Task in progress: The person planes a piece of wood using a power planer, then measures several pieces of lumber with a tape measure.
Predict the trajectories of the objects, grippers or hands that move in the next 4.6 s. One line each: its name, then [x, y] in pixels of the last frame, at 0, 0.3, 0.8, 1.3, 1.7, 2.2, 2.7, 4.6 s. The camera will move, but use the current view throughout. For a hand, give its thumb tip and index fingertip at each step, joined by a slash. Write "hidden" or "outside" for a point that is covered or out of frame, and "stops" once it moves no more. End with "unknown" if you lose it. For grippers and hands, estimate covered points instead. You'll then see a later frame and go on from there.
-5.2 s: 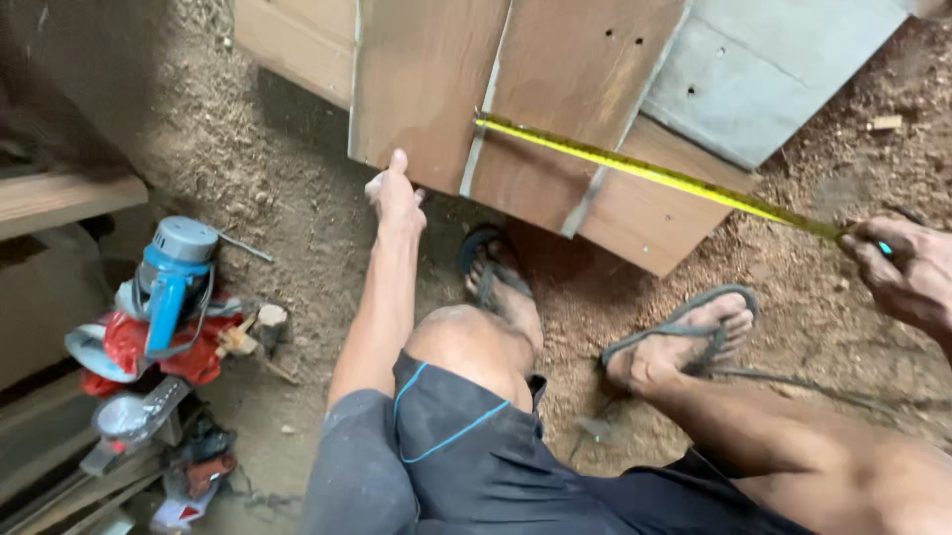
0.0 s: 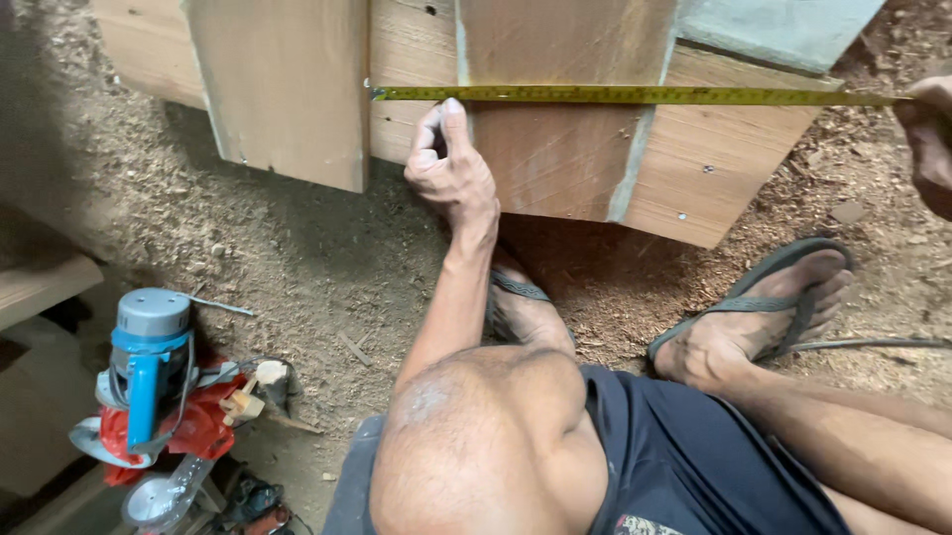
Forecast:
pink and teal tape measure with yellow blade: [922, 116] [920, 121] [915, 119] [914, 121] [912, 119] [905, 118] [915, 119] [947, 106]
left hand: [449, 113]/[458, 116] [436, 116]/[449, 122] [433, 115]/[445, 124] [436, 115]/[446, 124] [436, 116]/[448, 121] [443, 118]/[455, 126] [445, 118]/[463, 136] [448, 121]/[464, 129]
right hand: [914, 107]/[907, 119] [881, 110]/[890, 120] [870, 106]/[885, 116] [874, 106]/[885, 118] [874, 104]/[881, 120] [875, 112]/[880, 118] [883, 105]/[885, 110] [891, 109]/[914, 109]

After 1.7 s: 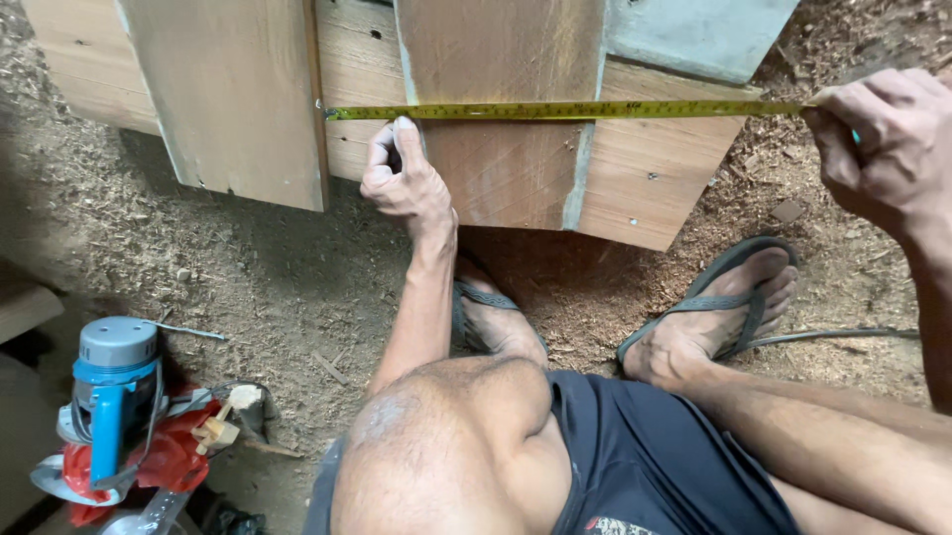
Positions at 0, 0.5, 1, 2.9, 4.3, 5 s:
pink and teal tape measure with yellow blade: [843, 125] [837, 124] [845, 125] [876, 113] [857, 135] outside
left hand: [400, 132]/[413, 137] [407, 133]/[420, 141] [409, 134]/[428, 150] [411, 136]/[428, 144] [397, 143]/[407, 134] outside
right hand: [809, 112]/[816, 126] [810, 119]/[815, 125] [817, 113]/[819, 118] [828, 116]/[849, 116] [834, 142]/[821, 139] outside

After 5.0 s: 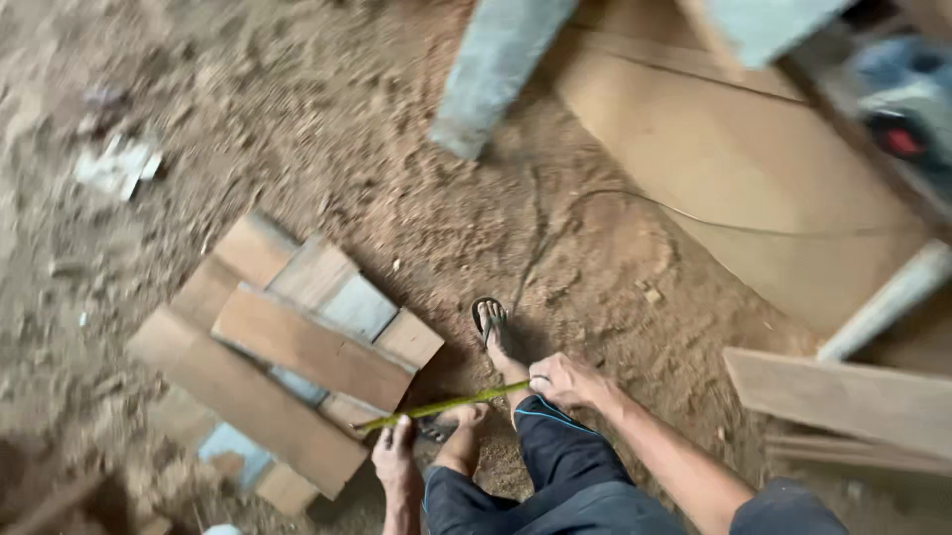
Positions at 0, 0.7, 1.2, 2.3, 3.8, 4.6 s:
pink and teal tape measure with yellow blade: [541, 383] [864, 472] outside outside outside outside
long pinkish grooved board: [840, 398] [840, 398] [840, 398] outside outside outside
left hand: [406, 429]/[415, 434] [818, 421]/[802, 414] outside outside outside outside
right hand: [536, 389]/[548, 394] [858, 475]/[852, 492] outside outside outside outside

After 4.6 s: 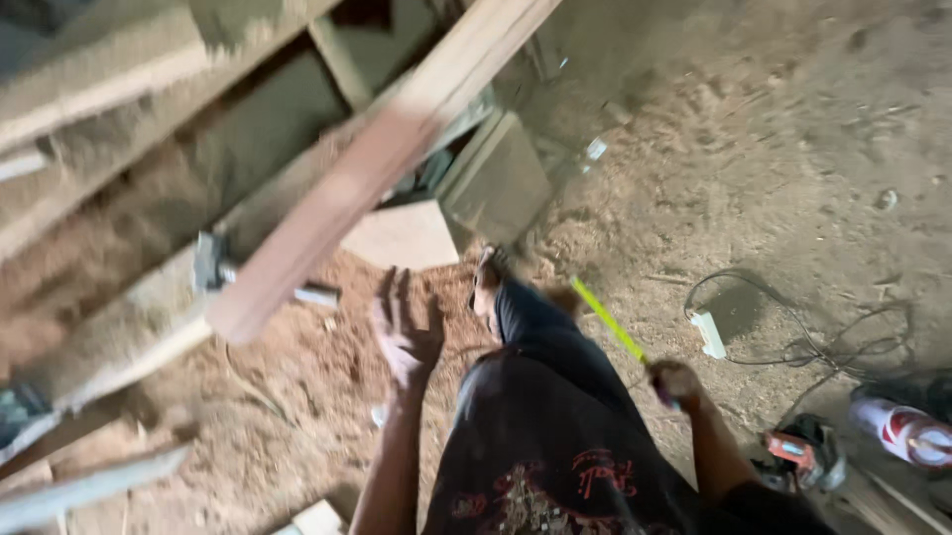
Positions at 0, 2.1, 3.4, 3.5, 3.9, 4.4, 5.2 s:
pink and teal tape measure with yellow blade: [665, 386] outside outside outside outside outside outside
pale grooved length of lumber: [97, 82] outside outside outside outside outside outside
left hand: [434, 302]/[409, 277] outside outside outside outside outside outside
right hand: [643, 377]/[637, 372] outside outside outside outside outside outside

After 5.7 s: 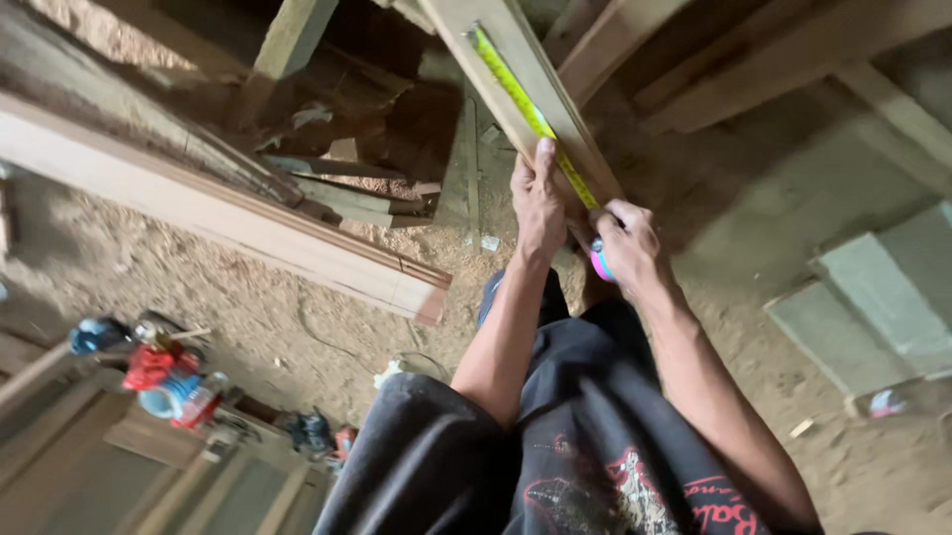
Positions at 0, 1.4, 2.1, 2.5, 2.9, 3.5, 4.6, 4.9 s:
pink and teal tape measure with yellow blade: [604, 256] [640, 303] [635, 296] [630, 293] [635, 297] [641, 301] [629, 292] [632, 292]
pale grooved length of lumber: [509, 82] [523, 97] stops
right hand: [603, 224]/[593, 230] [641, 279]/[630, 283] [643, 275]/[636, 276] [627, 292]/[660, 271] [642, 275]/[638, 282] [649, 278]/[641, 284] [623, 269]/[632, 265] [637, 270]/[640, 268]

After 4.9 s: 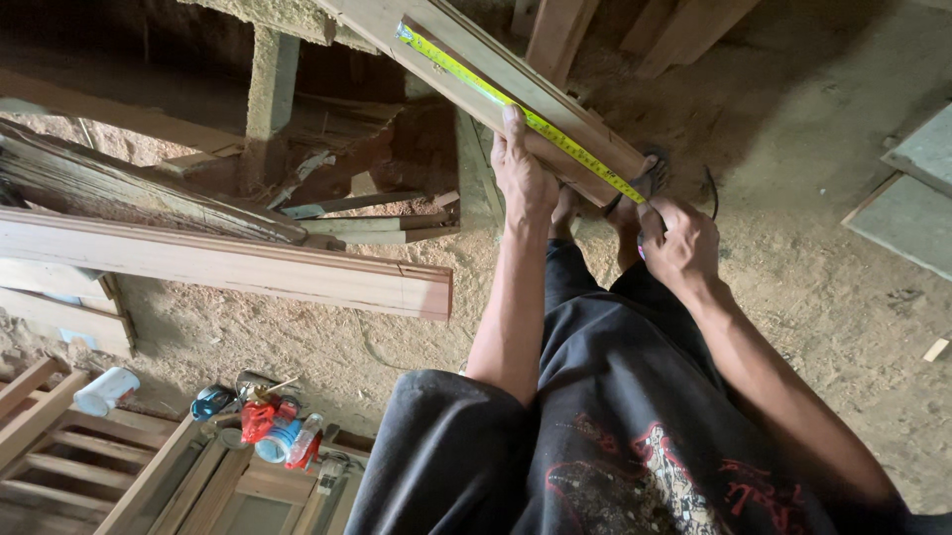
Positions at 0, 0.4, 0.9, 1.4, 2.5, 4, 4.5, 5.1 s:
pink and teal tape measure with yellow blade: [649, 238] [656, 232] [672, 229] [676, 237] [654, 214] [680, 213] [678, 185] [681, 187]
pale grooved length of lumber: [473, 77] [467, 73] [480, 74] [504, 87] [473, 65] [462, 46] [489, 52] [496, 58]
left hand: [509, 107]/[514, 104] [511, 107]/[516, 106] [517, 112]/[532, 105] [524, 115]/[544, 126] [512, 98]/[511, 96] [462, 86]/[489, 59] [489, 76]/[513, 54] [496, 68]/[504, 67]
right hand: [646, 213]/[650, 211] [658, 209]/[655, 212] [674, 204]/[669, 209] [682, 216]/[674, 221] [657, 204]/[654, 211] [672, 187]/[674, 204] [679, 160]/[664, 168] [676, 155]/[672, 169]

